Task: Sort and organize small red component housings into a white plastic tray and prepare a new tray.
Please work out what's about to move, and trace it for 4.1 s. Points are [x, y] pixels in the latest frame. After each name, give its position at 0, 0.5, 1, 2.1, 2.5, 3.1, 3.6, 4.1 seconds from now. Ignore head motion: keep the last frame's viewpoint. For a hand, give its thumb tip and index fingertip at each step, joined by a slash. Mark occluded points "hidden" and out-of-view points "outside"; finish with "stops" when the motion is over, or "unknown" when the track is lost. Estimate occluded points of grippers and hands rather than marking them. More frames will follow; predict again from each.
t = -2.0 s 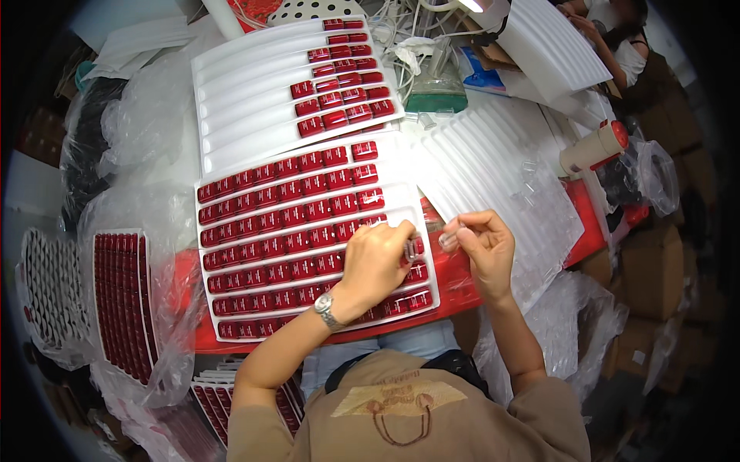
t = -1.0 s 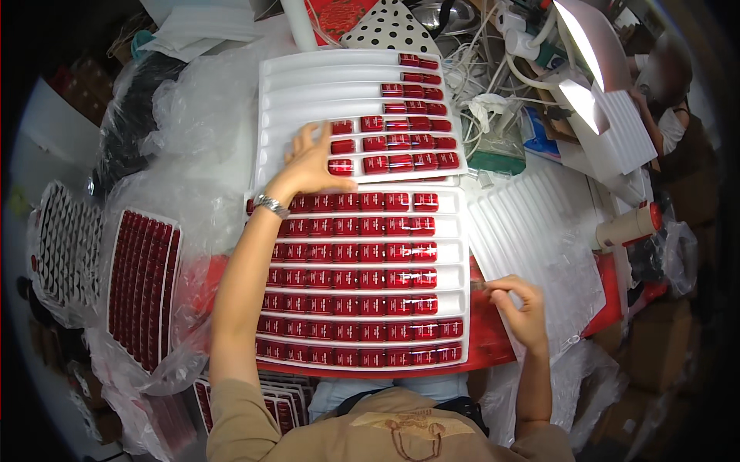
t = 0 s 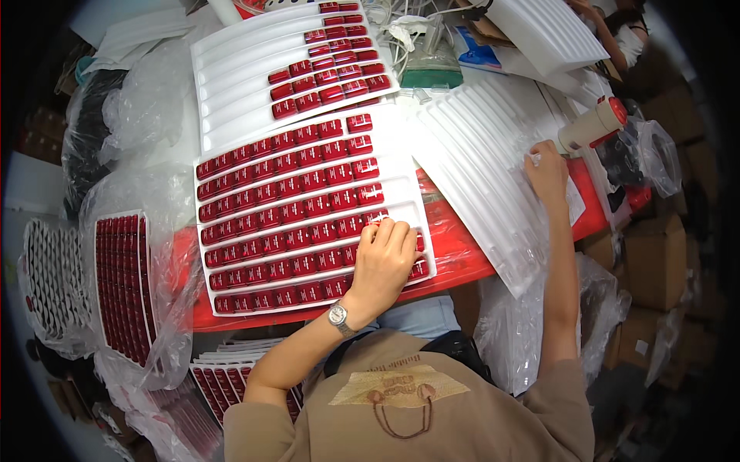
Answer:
red component housing: hidden [406, 264] [400, 284] [357, 257] [286, 52] [299, 43] [298, 44] [292, 42]
left hand: [418, 254]/[413, 231] [411, 278]/[411, 251] [427, 301]/[424, 271] [394, 272]/[401, 239] [293, 60]/[290, 46] [303, 53]/[282, 48] [285, 46]/[266, 56] [311, 59]/[303, 64]
right hand: [528, 157]/[533, 154] [427, 272]/[433, 264] [415, 255]/[426, 248] [388, 256]/[385, 233] [478, 190]/[469, 180] [555, 172]/[562, 165] [551, 177]/[558, 171] [562, 163]/[562, 157]

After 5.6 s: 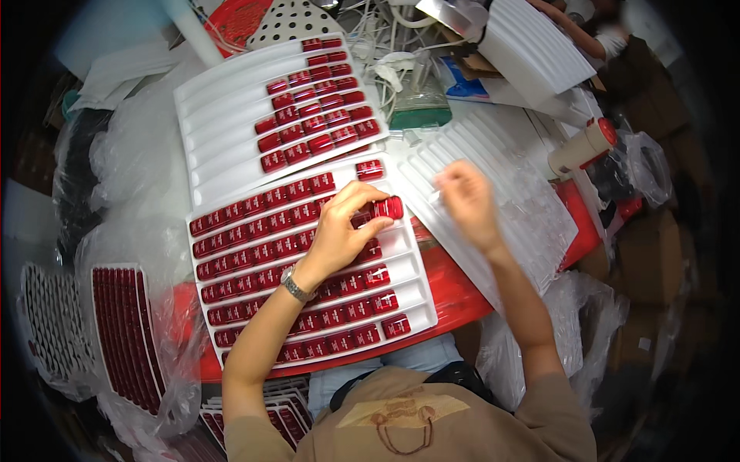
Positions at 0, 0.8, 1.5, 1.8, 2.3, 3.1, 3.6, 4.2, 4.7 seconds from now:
red component housing: [387, 209] [375, 193] stops
red component housing: hidden [366, 222] [381, 218] stops
red component housing: [327, 206] [327, 206] [327, 206] [327, 206] [328, 205] [355, 212] [351, 207] [346, 201] [346, 201]
red component housing: [334, 231] [334, 231] [334, 231] [334, 231] [334, 231] [345, 228] [351, 227] stops
red component housing: [323, 182] [323, 182] [323, 182] [323, 182] [323, 182] [323, 182] [320, 177] [331, 182] [341, 177]
red component housing: [298, 189] [298, 189] [298, 189] [298, 189] [298, 189] [298, 189] hidden hidden [345, 177]
left hand: [390, 223]/[384, 200] [368, 234]/[359, 213] [378, 224]/[371, 206] [328, 244]/[324, 222] [335, 241]/[328, 222] [359, 225]/[348, 206] [328, 188]/[315, 174] [331, 196]/[328, 176] [341, 184]/[337, 168]
right hand: [441, 179]/[440, 182] [506, 153]/[505, 150] [509, 142]/[514, 130] [461, 148]/[457, 147] [465, 191]/[471, 170] [363, 199]/[366, 190] [351, 209]/[356, 189] [406, 166]/[398, 168] [518, 186]/[525, 170]

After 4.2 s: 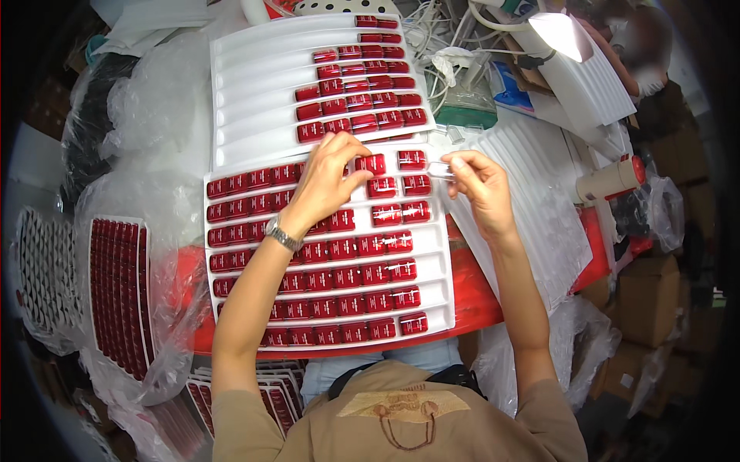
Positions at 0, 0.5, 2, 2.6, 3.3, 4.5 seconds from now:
red component housing: [370, 164] [385, 161] stops
red component housing: hidden [382, 162] [357, 164] stops
red component housing: hidden hidden [374, 203] [358, 190] stops
red component housing: [341, 219] [341, 219] [341, 219] [341, 219] [367, 238] [361, 218]
left hand: [365, 179]/[365, 158] [377, 168]/[374, 151] [366, 217]/[365, 192] [346, 213]/[344, 187] [364, 249]/[364, 230] [327, 232]/[325, 212]
right hand: [452, 163]/[442, 163] [543, 202]/[553, 187] [392, 193]/[391, 173] [548, 200]/[550, 189] [495, 233]/[496, 205] [465, 193]/[466, 177]

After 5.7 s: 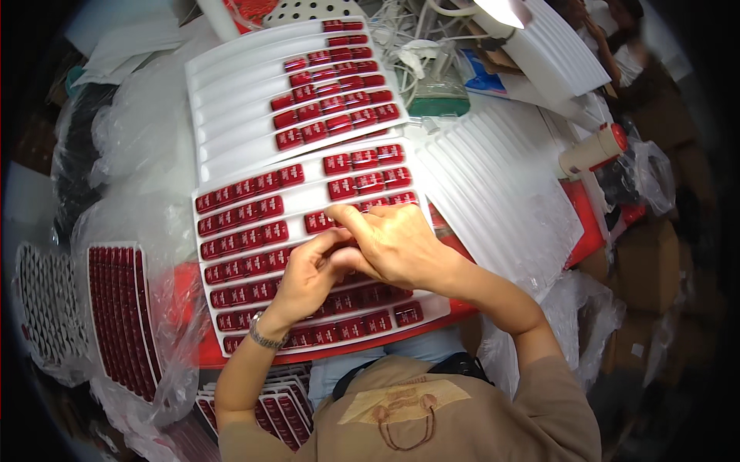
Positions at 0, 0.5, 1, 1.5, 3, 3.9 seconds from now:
red component housing: [291, 174] [291, 174] [289, 171] [304, 178] [312, 170] [312, 170]
red component housing: [267, 181] hidden hidden hidden [288, 176] [285, 177]
red component housing: [271, 207] hidden hidden hidden hidden [286, 206]
left hand: [354, 257]/[360, 236] [313, 205]/[306, 181] [292, 181]/[282, 164] [310, 189]/[296, 170] [292, 184]/[287, 169] [284, 217]/[281, 198]
right hand: [332, 260]/[335, 210] [527, 205]/[530, 192] [459, 181]/[444, 167] [464, 204]/[466, 172] [546, 198]/[554, 184] [489, 164]/[489, 139]

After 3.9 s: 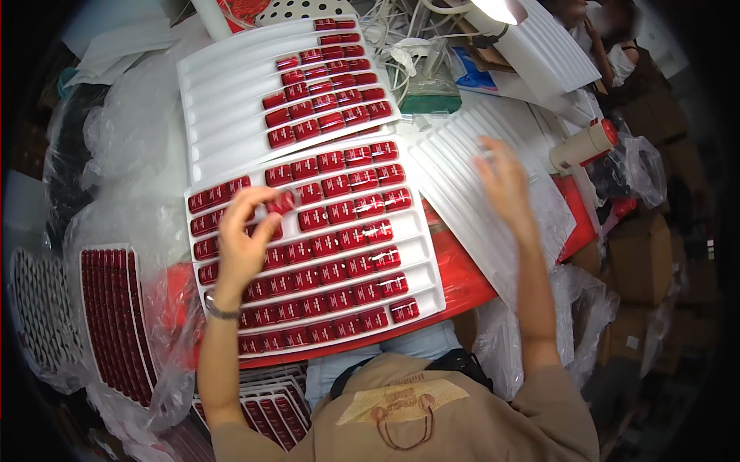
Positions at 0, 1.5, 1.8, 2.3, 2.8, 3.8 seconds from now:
red component housing: hidden hidden [251, 234] [271, 245] [264, 232] [264, 232]
red component housing: hidden hidden [246, 209] [246, 209] [246, 213] [262, 204]
left hand: [279, 215]/[276, 195] [281, 233]/[269, 215] [259, 232]/[250, 209] [273, 263]/[266, 241] [251, 222]/[242, 203] [262, 212]/[258, 194]
right hand: [483, 161]/[482, 137] [543, 208]/[544, 197] [481, 165]/[466, 165] [267, 246]/[274, 234] [331, 181]/[331, 176] [542, 204]/[546, 192]

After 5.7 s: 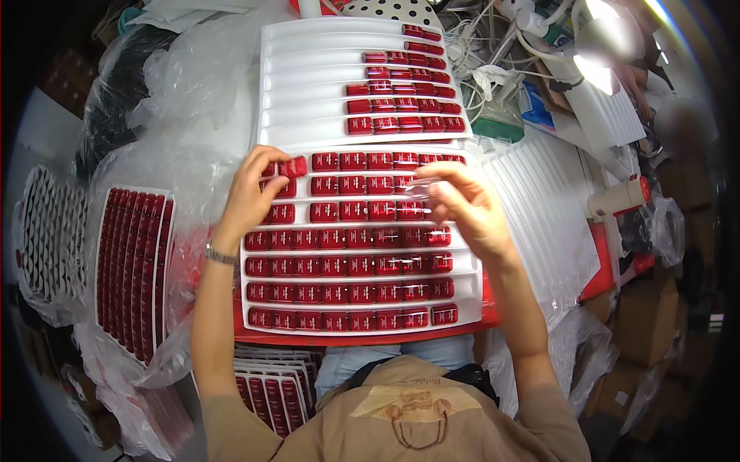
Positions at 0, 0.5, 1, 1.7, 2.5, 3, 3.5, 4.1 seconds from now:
red component housing: hidden hidden [268, 163] [283, 190] [286, 164] stops
red component housing: hidden hidden [286, 185] [305, 189] [334, 196] [341, 196] hidden hidden
red component housing: hidden hidden hidden hidden [259, 189] [259, 189] [267, 188] [342, 227]
left hand: [285, 179]/[286, 163] [280, 174]/[284, 158] [270, 172]/[268, 153] [291, 203]/[292, 180] [335, 212]/[331, 188] [346, 211]/[333, 186] [285, 188]/[284, 167] [352, 247]/[335, 217]
right hand: [433, 188]/[419, 172] [571, 220]/[591, 211] [582, 228]/[588, 222] [368, 190]/[365, 168] [399, 188]/[390, 174] [376, 274]/[383, 208] [555, 230]/[560, 218] [353, 231]/[356, 215]

